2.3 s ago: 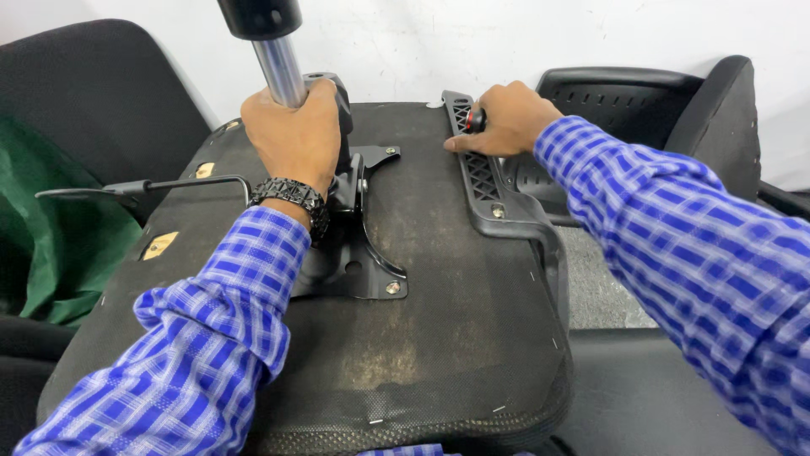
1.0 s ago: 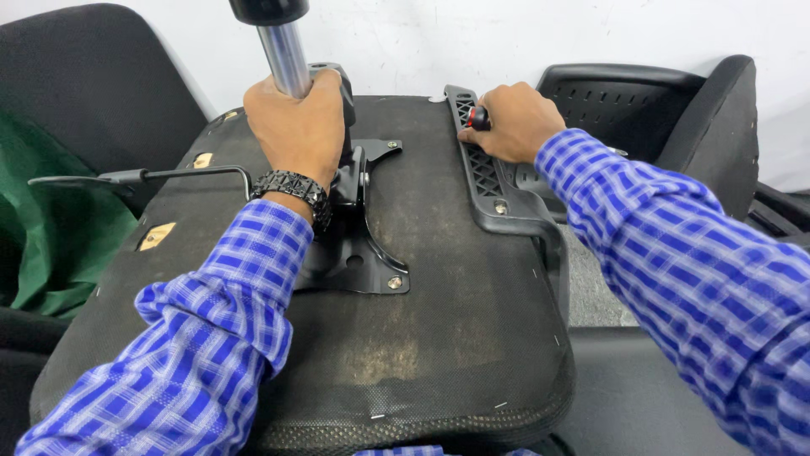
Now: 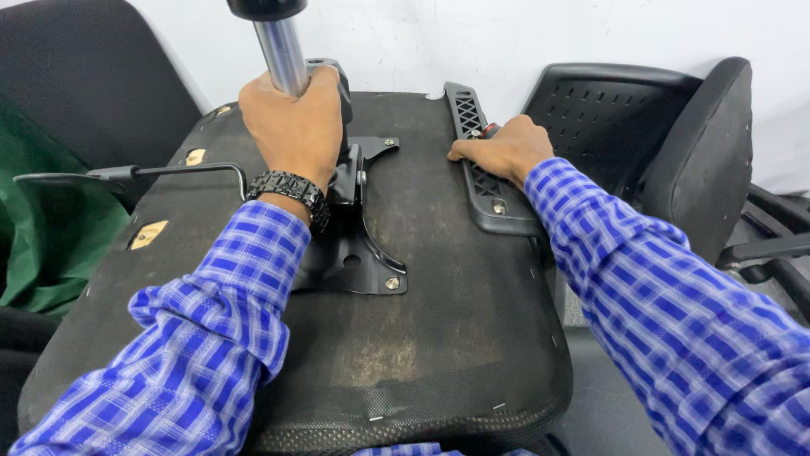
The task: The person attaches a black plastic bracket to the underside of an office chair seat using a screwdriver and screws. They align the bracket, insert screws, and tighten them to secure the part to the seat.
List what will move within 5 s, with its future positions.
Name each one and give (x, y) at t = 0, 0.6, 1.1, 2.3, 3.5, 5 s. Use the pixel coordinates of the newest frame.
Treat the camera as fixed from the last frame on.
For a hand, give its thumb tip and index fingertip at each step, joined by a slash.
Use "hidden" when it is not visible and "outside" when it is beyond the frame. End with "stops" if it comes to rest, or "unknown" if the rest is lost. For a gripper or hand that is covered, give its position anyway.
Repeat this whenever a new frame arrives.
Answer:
stubby red and black screwdriver: (489, 130) (495, 107) (484, 114) stops
right hand: (454, 155)/(498, 154) (483, 136)/(487, 121) (476, 136)/(492, 128) (466, 135)/(486, 125) (469, 138)/(489, 129) (467, 138)/(497, 128)

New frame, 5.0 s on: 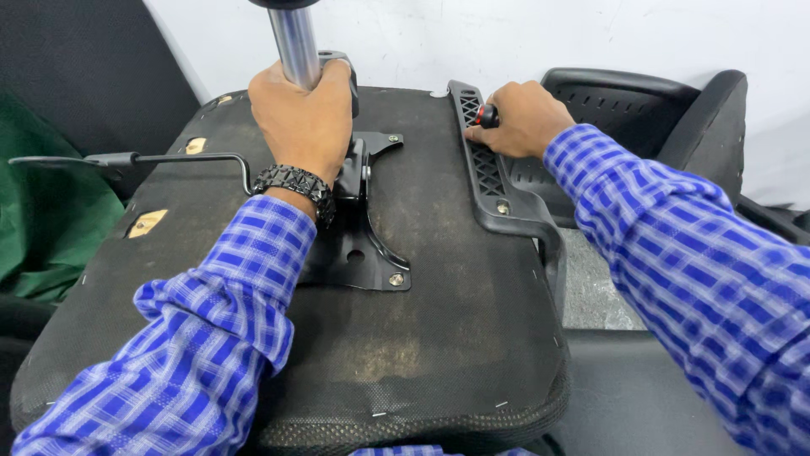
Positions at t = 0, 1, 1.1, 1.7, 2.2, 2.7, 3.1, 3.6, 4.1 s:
stubby red and black screwdriver: (486, 117) (487, 120) (491, 120) (512, 131) (511, 132) (501, 127) (494, 120) (488, 117) (489, 116)
left hand: (336, 62)/(336, 94) (335, 66)/(338, 94) (335, 66)/(339, 93) (488, 204)/(488, 159) (521, 251)/(526, 199) (516, 247)/(502, 183) (508, 240)/(495, 183) (509, 237)/(487, 181) (508, 239)/(488, 182)
right hand: (470, 138)/(499, 130) (466, 138)/(488, 133) (468, 142)/(488, 135) (480, 141)/(492, 134) (483, 142)/(489, 133) (478, 140)/(481, 128) (481, 139)/(488, 129) (478, 138)/(493, 122) (478, 141)/(496, 127)

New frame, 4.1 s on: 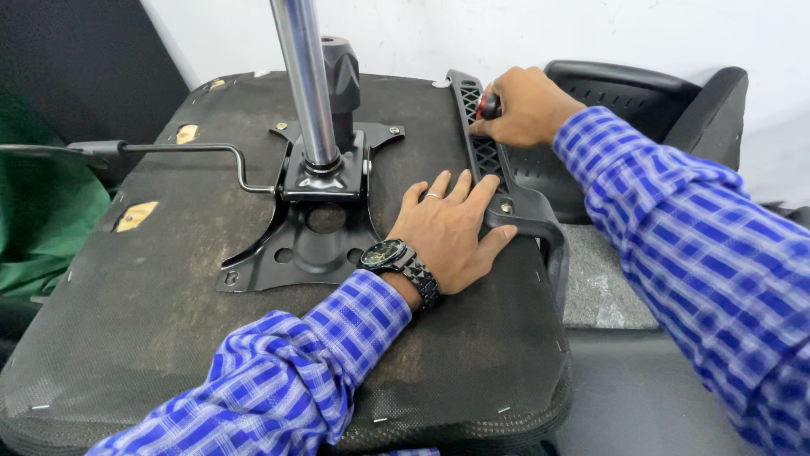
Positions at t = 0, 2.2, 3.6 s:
right hand: (477, 132)/(494, 118) outside/(518, 4) (481, 2)/outside

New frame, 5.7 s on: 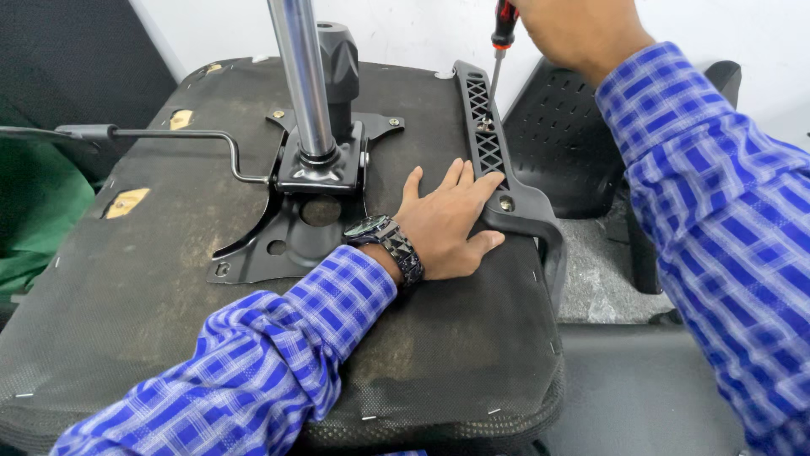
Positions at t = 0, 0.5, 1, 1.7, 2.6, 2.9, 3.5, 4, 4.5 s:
long red and black screwdriver: hidden (502, 48) (510, 46) (523, 41) (519, 44) (520, 46) (517, 43) stops
left hand: (494, 242)/(495, 172) (494, 243)/(496, 172) (494, 240)/(495, 171) (512, 243)/(492, 168) (508, 228)/(488, 171) stops

